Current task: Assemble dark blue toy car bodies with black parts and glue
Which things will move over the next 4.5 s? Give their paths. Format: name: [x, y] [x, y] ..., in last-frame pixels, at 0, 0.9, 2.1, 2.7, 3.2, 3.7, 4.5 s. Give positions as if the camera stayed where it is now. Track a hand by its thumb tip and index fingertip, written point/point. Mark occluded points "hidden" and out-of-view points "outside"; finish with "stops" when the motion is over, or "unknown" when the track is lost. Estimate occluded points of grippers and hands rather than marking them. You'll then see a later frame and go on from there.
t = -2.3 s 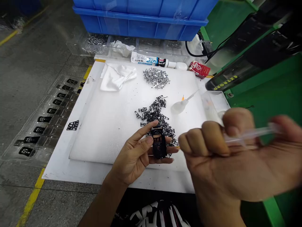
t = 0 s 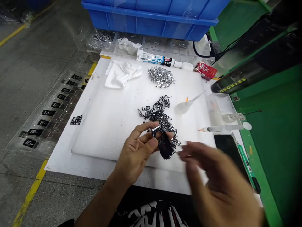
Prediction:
dark blue toy car body: [164, 143] [163, 149] [155, 157] [154, 161] [156, 160] stops
left hand: [157, 139]/[159, 125] [112, 149]/[113, 128] [155, 149]/[155, 133] [167, 143]/[163, 138] [166, 146]/[164, 141] [167, 147]/[164, 139] [162, 142]/[162, 137]

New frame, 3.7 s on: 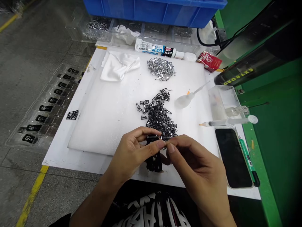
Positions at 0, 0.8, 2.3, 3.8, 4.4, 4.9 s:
dark blue toy car body: [154, 155] [154, 153] [157, 141] [156, 138] [156, 138] [168, 146]
small black plastic part: hidden hidden [176, 138] [155, 141] [157, 140] hidden
left hand: [166, 141]/[163, 134] [161, 136]/[161, 132] [149, 132]/[158, 122] [149, 133]/[157, 121] [148, 136]/[154, 123] [160, 149]/[168, 132]
right hand: [168, 147]/[167, 148] [172, 142]/[172, 141] [180, 138]/[183, 141] [166, 153]/[159, 145] [171, 149]/[172, 136] [175, 150]/[178, 143]

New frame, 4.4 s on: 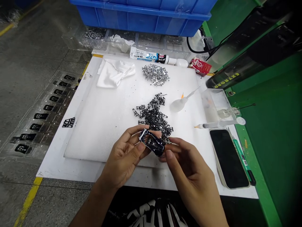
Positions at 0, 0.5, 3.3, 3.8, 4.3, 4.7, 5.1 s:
dark blue toy car body: [152, 143] [164, 150] hidden hidden hidden hidden hidden
small silver part: hidden hidden hidden hidden [255, 100] [168, 139] [163, 142]
left hand: [144, 141]/[149, 128] [157, 154]/[163, 137] unknown
right hand: [167, 153]/[167, 140] [171, 154]/[174, 147] [167, 73]/[170, 71] [170, 74]/[173, 71] [273, 93]/[262, 89] [179, 142]/[174, 140] [173, 143]/[169, 142]

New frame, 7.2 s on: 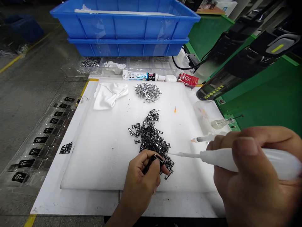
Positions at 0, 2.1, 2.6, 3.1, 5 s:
translucent glue bottle with long nozzle: [245, 161] [207, 160] [204, 122] [202, 95] [172, 119]
right hand: [233, 140]/[249, 155] [185, 139]/[199, 167] unknown

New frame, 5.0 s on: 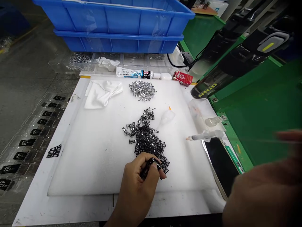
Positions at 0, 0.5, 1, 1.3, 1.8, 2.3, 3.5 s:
thin metal needle: hidden [175, 152] [177, 156] [176, 157] [180, 162] [183, 167] [259, 114]

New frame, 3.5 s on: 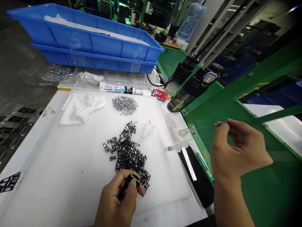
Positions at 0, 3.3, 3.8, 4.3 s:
thin metal needle: [207, 127] [164, 190] hidden hidden
left hand: [136, 174]/[141, 186] [144, 191]/[145, 196] [141, 188]/[145, 193] [137, 187]/[139, 211]
right hand: [218, 122]/[227, 117] [182, 189]/[192, 181] unknown

